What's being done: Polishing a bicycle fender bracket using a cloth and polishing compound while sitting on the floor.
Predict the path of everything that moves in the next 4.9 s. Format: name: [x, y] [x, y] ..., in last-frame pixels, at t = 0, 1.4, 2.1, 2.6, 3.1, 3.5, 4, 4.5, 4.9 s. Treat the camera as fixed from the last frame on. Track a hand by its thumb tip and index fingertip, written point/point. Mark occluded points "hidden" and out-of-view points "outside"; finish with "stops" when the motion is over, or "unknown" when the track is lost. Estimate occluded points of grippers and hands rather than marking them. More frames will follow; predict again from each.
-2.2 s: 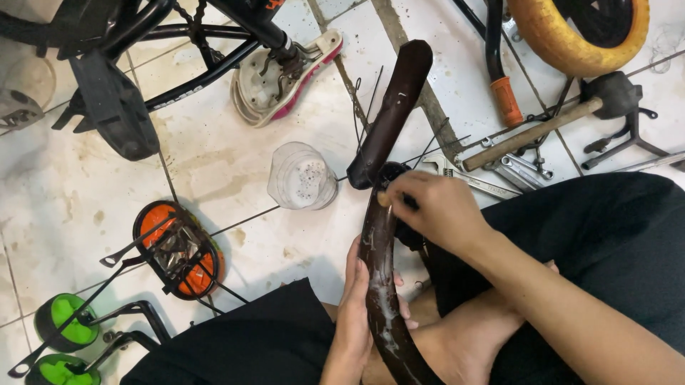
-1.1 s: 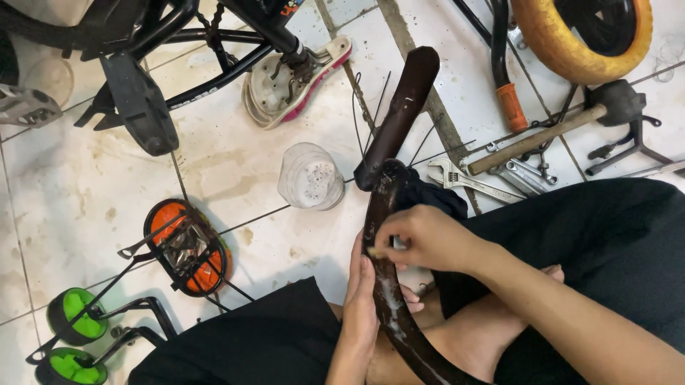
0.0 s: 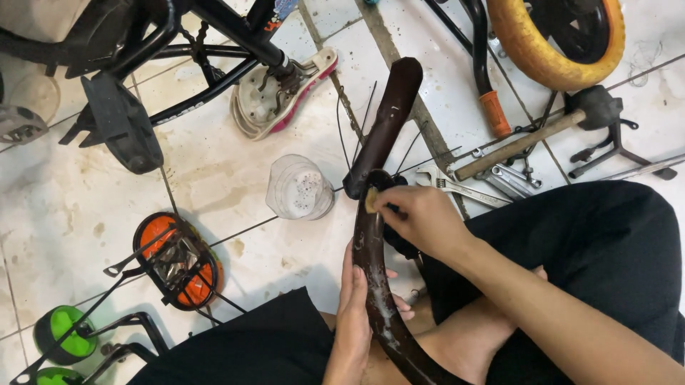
small yellow polishing pad: [371, 200] [382, 196] [370, 208] [355, 247] [354, 260] [360, 203] [355, 266] [361, 272] [360, 230]
left hand: [357, 267]/[356, 239] [365, 265]/[362, 239] [362, 263]/[360, 235] [346, 260]/[350, 235] [346, 257]/[348, 230] [343, 258]/[351, 229] [333, 254]/[371, 257] [342, 255]/[354, 227] [341, 256]/[351, 226]
right hand: [388, 214]/[381, 206] [398, 207]/[395, 197] [382, 215]/[374, 204] [370, 256]/[360, 248] [369, 269]/[362, 266] [375, 213]/[368, 205] [370, 271]/[364, 266] [377, 275]/[370, 274] [376, 239]/[371, 232]

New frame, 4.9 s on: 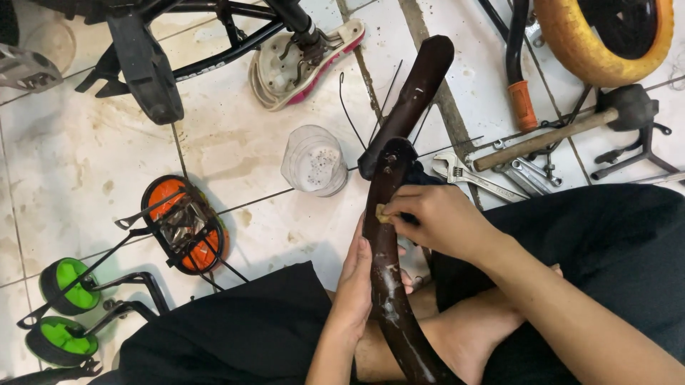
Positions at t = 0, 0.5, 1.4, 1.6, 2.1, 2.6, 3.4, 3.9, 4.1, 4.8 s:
dark brown curved bicycle fender: [384, 271] [382, 265] [376, 217] [377, 220] [378, 218] [380, 218] [382, 221] [379, 213] stops
small yellow polishing pad: [382, 213] [375, 216] [372, 255] [370, 216] [374, 187] [367, 244] [378, 263] [382, 283] [386, 256] [394, 279]
left hand: [361, 236]/[370, 209] [356, 231]/[372, 211] [351, 190]/[359, 169] [351, 192]/[355, 175] [336, 191]/[361, 172] [340, 193]/[360, 183] [346, 192]/[385, 189] [348, 194]/[375, 186] [348, 194]/[380, 191] [352, 190]/[373, 186]
right hand: [397, 223]/[393, 216] [390, 226]/[383, 219] [384, 253]/[377, 255] [381, 223]/[379, 223] [386, 197]/[380, 192] [378, 240]/[378, 249] [385, 262]/[384, 267] [390, 279]/[387, 286] [393, 257]/[390, 262] [402, 279]/[397, 278]

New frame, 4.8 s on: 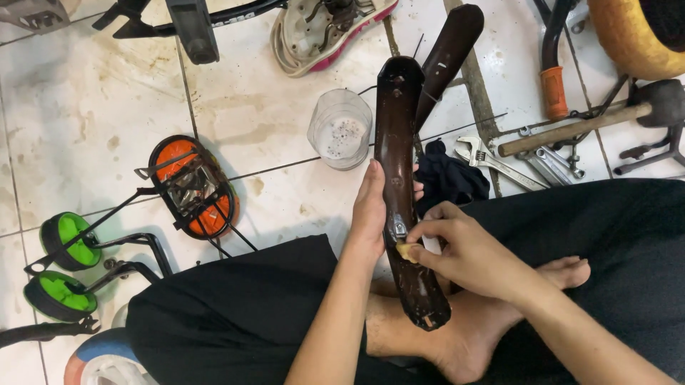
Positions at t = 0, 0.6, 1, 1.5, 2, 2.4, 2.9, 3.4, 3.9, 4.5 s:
dark brown curved bicycle fender: [396, 185] [402, 170] [402, 159] [403, 154] [400, 150] [400, 146] [399, 143] [403, 142] [411, 143] [413, 151]
small yellow polishing pad: [408, 251] [405, 230] [392, 235] [390, 237] [397, 271] [394, 244] [400, 265] [401, 267] [399, 259] [402, 237]
left hand: [371, 161]/[390, 160] [375, 167]/[413, 172] [376, 150]/[406, 156] [376, 149]/[402, 152] [376, 151]/[400, 141] [377, 148]/[396, 127] [378, 144]/[397, 125] [382, 143]/[402, 124] [392, 146]/[410, 131] [394, 149]/[409, 132]
right hand: [416, 251]/[411, 250] [411, 235]/[406, 226] [399, 234]/[399, 243] [396, 237]/[400, 245] [402, 270]/[408, 277] [400, 248]/[406, 252] [404, 262]/[401, 267] [407, 265]/[409, 273] [408, 256]/[412, 261] [412, 239]/[409, 237]

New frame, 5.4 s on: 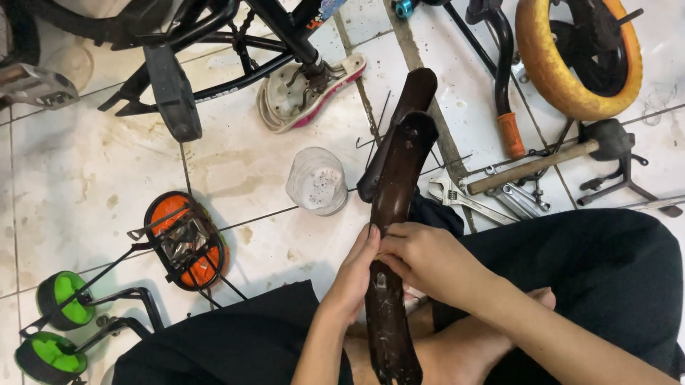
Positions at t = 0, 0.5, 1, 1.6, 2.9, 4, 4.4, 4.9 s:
dark brown curved bicycle fender: [386, 241] [380, 282] [382, 270] [379, 280] stops
small yellow polishing pad: [378, 257] [373, 242] [379, 255] [381, 247] [382, 213] [371, 248] [368, 245] [371, 264]
left hand: [373, 231]/[393, 217] [355, 268]/[398, 280] [381, 279]/[395, 265] [355, 252]/[390, 269] [360, 255]/[388, 250] [360, 254]/[383, 247] stops
right hand: [389, 260]/[383, 256] [384, 248]/[381, 244] [391, 264]/[388, 260] [393, 252]/[382, 248] [395, 219]/[384, 214] [383, 252]/[377, 253] [381, 250]/[377, 251] [382, 263]/[375, 263]

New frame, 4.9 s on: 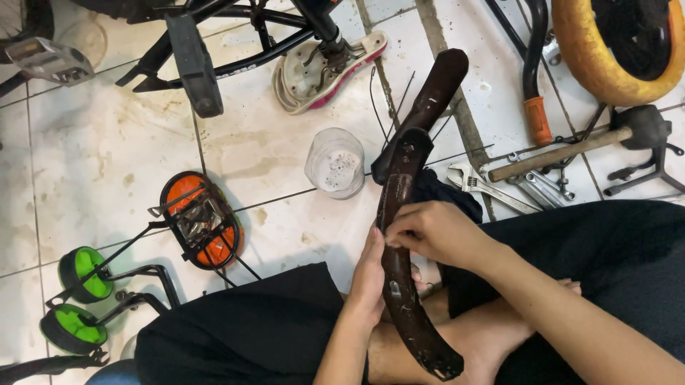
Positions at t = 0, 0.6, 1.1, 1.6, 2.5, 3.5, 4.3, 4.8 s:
small yellow polishing pad: [390, 242] [352, 170] [326, 188] hidden hidden hidden hidden hidden
left hand: [374, 229]/[396, 227] [371, 229]/[399, 226] [373, 234]/[393, 226] [369, 231]/[385, 213] [371, 230]/[390, 216] stops
right hand: [401, 241]/[393, 240] [359, 178]/[356, 166] [351, 174]/[343, 187] [358, 186]/[366, 181] [342, 180]/[350, 171] [346, 160]/[345, 169] [331, 163]/[339, 168] [334, 163]/[346, 166]

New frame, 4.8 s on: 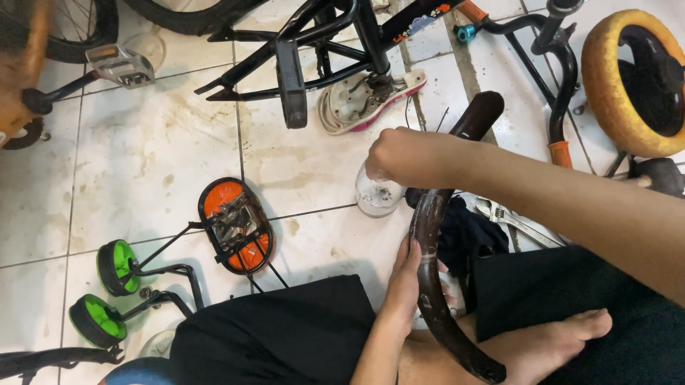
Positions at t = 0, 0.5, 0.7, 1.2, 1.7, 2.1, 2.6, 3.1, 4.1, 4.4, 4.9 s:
dark brown curved bicycle fender: [428, 262] [428, 262] [428, 260] [433, 267] [439, 265] [437, 266] [439, 265] [438, 263] [442, 266] stops
small yellow polishing pad: hidden hidden [384, 168] [449, 187] [453, 165] [445, 171] [444, 161] [446, 172] [438, 200] [436, 219] [439, 217]
left hand: [412, 241]/[425, 229] [411, 240]/[423, 229] [410, 240]/[425, 233] [414, 241]/[435, 244] [423, 240]/[440, 243] [422, 240]/[441, 240] [426, 240]/[439, 236] [426, 239]/[439, 235] [430, 242]/[443, 239] [435, 244]/[445, 242] [436, 247]/[444, 244]
right hand: [387, 173]/[398, 176] [390, 168]/[403, 172] [395, 168]/[378, 162] [462, 190]/[453, 185] [468, 164]/[458, 165] [463, 168]/[445, 169] [458, 159]/[446, 163] [458, 173]/[449, 174] [449, 208]/[448, 206] [449, 231]/[441, 223] [451, 226]/[445, 224]

